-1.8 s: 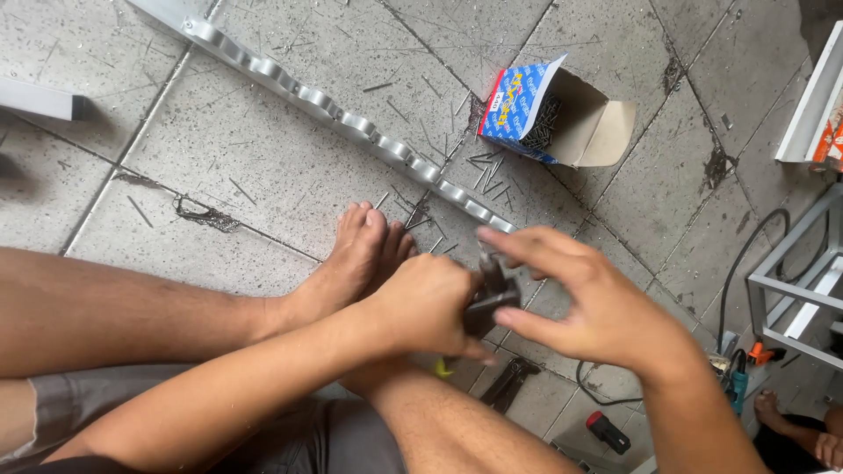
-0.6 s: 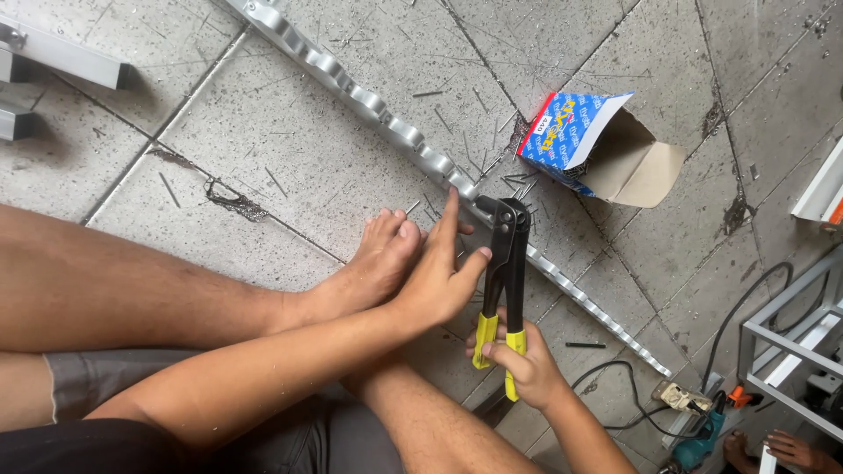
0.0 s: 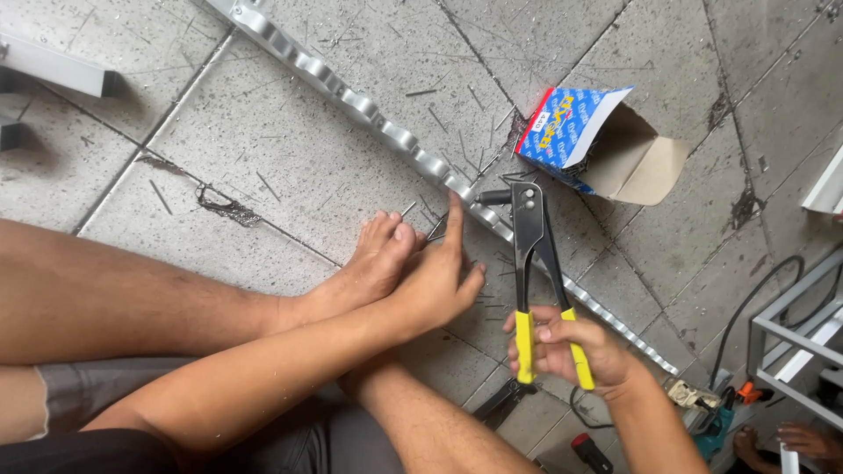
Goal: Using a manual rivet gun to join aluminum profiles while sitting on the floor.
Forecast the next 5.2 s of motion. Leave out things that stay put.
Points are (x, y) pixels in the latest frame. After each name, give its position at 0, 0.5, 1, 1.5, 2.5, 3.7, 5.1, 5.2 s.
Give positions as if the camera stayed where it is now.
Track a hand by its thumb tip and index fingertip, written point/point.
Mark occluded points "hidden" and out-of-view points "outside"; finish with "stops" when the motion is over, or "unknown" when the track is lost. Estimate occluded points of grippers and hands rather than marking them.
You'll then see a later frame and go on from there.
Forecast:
black rivet gun with yellow handles: (536, 263) (529, 269) (510, 268) (521, 283) (518, 281) (509, 271) (508, 259) (507, 264)
left hand: (476, 267)/(447, 194) (476, 278)/(457, 200) (398, 216)/(428, 226) (516, 235)/(529, 269) (504, 241)/(521, 265) (503, 230)/(528, 262) (528, 238)/(538, 268) (521, 238)/(533, 272)
right hand: (548, 336)/(509, 328) (535, 341)/(517, 324) (490, 329)/(494, 336) (540, 365)/(549, 365) (544, 367)/(539, 356) (495, 342)/(484, 318) (483, 299)/(487, 311) (483, 309)/(487, 317)

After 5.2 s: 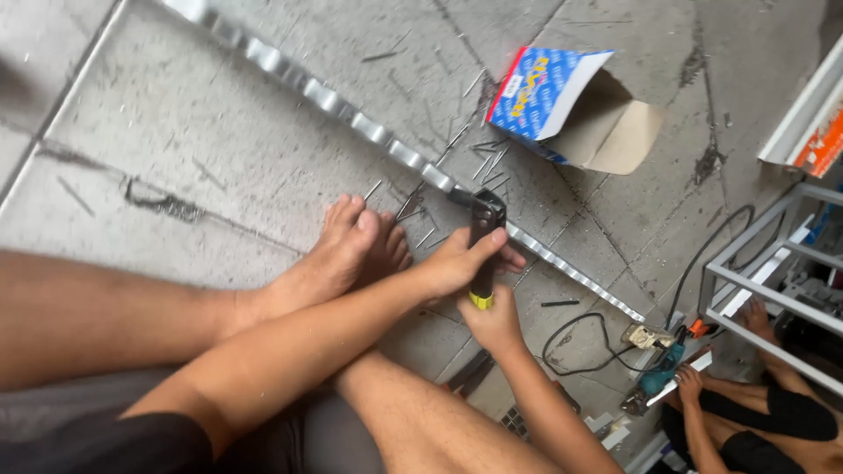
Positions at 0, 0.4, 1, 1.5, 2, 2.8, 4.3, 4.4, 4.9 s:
black rivet gun with yellow handles: (485, 250) (521, 281) (540, 305) (529, 298) (524, 312) (506, 251) (499, 247) (489, 241) (483, 262)
small blind rivet: hidden hidden hidden hidden (528, 229) (460, 172) hidden hidden hidden
left hand: (502, 226)/(512, 260) (554, 318)/(538, 280) (534, 341)/(530, 305) (526, 332)/(512, 296) (517, 336)/(503, 296) (535, 260)/(515, 244) (505, 229)/(490, 254) (511, 230)/(493, 255) (490, 207)/(504, 255)
right hand: (459, 294)/(463, 303) (471, 340)/(469, 333) (608, 220)/(598, 199) (541, 110)/(550, 91) (531, 245)/(523, 211) (551, 336)/(539, 261) (480, 305)/(500, 310) (469, 299)/(487, 304) (479, 340)/(493, 319)

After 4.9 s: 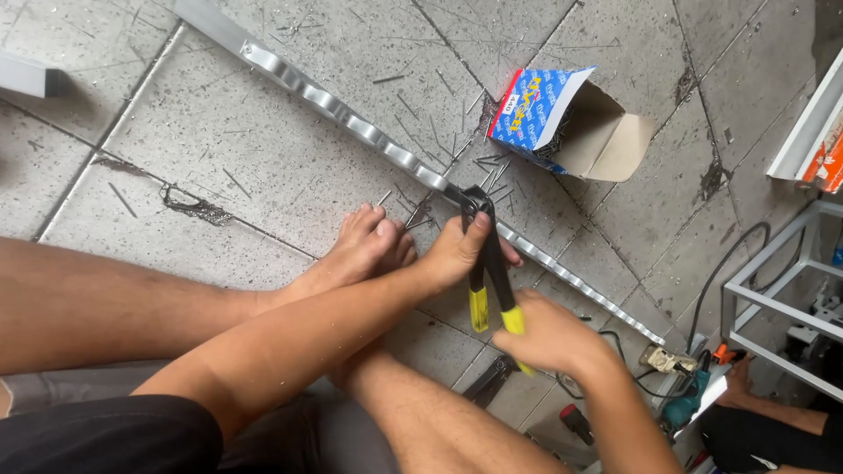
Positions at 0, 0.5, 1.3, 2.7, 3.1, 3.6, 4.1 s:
black rivet gun with yellow handles: (490, 261) (474, 246) (470, 260) (492, 272) (478, 254) (492, 270) (482, 253)
left hand: (490, 206)/(510, 253) (470, 194)/(487, 242) (458, 195)/(481, 251) (488, 207)/(491, 246) (488, 207)/(493, 252) (497, 210)/(497, 250) (495, 199)/(498, 250)
right hand: (492, 337)/(507, 319) (446, 301)/(455, 310) (456, 325)/(464, 310) (499, 352)/(488, 309) (445, 302)/(448, 305) (484, 345)/(485, 305) (448, 309)/(457, 316)

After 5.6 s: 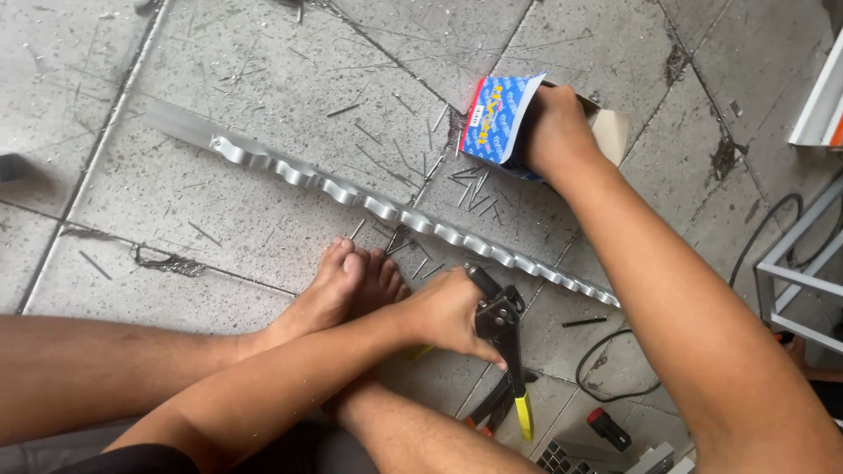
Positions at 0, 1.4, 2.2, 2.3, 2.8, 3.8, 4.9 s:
black rivet gun with yellow handles: (502, 329) (510, 341) (464, 287) (465, 289) (456, 277) (501, 263) (505, 179)
left hand: (498, 363)/(476, 317) (498, 380)/(510, 313) (504, 271)/(477, 275) (495, 267)/(475, 273) (462, 240)/(458, 253) outside (568, 117)/(536, 142)
right hand: (516, 107)/(507, 114) (481, 265)/(461, 238) (521, 329)/(509, 261) (494, 372)/(474, 302) (448, 338)/(458, 339) (470, 310)/(478, 319) (449, 236)/(471, 231)

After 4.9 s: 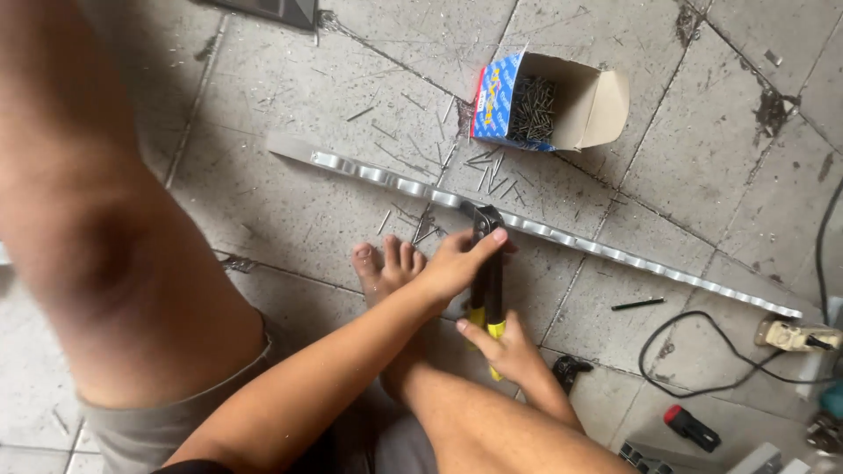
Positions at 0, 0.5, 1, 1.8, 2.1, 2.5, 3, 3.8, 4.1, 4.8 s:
black rivet gun with yellow handles: (489, 276) (477, 305) (512, 292) (511, 299) (517, 285) (508, 294) (516, 287) (529, 294) (533, 281) (491, 300)
left hand: (516, 230)/(507, 246) (481, 253)/(494, 264) (497, 254)/(497, 279) (496, 259)/(497, 286) (495, 260)/(494, 278) (502, 253)/(504, 273) (503, 253)/(500, 276) (543, 315)/(516, 299) (531, 331)/(531, 275) (477, 330)/(469, 290)
right hand: (451, 327)/(475, 320) (475, 368)/(478, 353) (566, 368)/(554, 364) (545, 397)/(527, 357) (565, 382)/(542, 349) (490, 347)/(497, 342) (502, 354)/(499, 338) (491, 371)/(487, 351) (590, 402)/(580, 372) (513, 167)/(510, 155)

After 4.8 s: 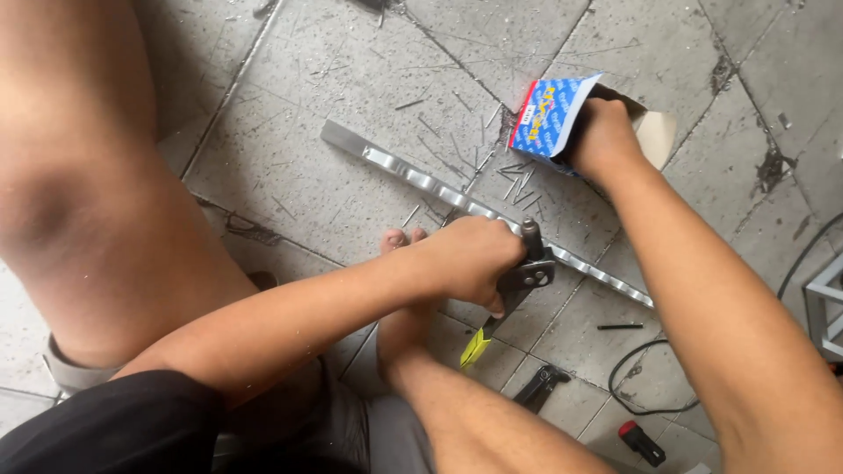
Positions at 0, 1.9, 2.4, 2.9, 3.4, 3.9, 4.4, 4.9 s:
black rivet gun with yellow handles: (516, 283) (544, 301) (528, 291) (532, 264) (519, 269) (519, 272) (533, 267) (519, 261)
left hand: (495, 312)/(494, 268) (453, 260)/(444, 254) (503, 305)/(499, 289) (557, 242)/(537, 255) (532, 240)/(517, 261) (534, 236)/(518, 259) (542, 225)/(525, 272) (526, 201)/(542, 263)

